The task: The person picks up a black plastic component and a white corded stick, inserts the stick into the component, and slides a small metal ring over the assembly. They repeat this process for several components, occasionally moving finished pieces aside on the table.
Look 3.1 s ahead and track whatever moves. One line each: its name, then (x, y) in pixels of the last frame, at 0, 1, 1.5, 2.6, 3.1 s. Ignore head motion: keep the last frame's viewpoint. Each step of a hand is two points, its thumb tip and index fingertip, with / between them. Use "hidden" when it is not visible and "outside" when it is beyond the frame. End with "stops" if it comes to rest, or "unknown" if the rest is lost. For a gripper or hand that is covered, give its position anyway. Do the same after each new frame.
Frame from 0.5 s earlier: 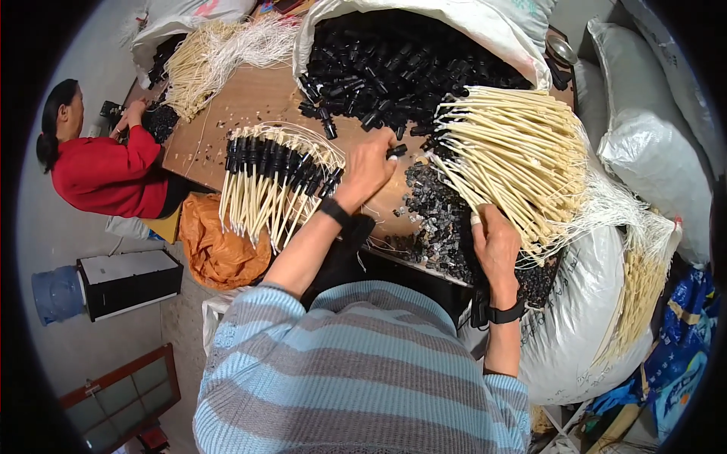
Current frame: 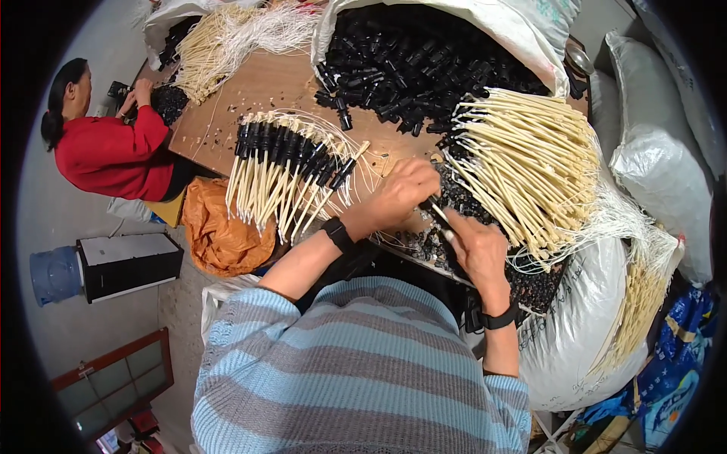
black plastic component: (429, 201) (416, 199) (428, 214) (425, 212) (434, 233)
cream stick with white cord: (443, 216) (382, 199) (390, 204) (406, 205) (412, 228)
left hand: (425, 191)/(437, 187) (415, 212)/(424, 192) (411, 218)/(434, 208) (424, 216)/(437, 196) (369, 187)/(377, 176)
right hand: (453, 235)/(451, 210) (441, 220)/(440, 212) (438, 221)/(435, 211) (442, 225)/(438, 210) (449, 233)/(446, 226)

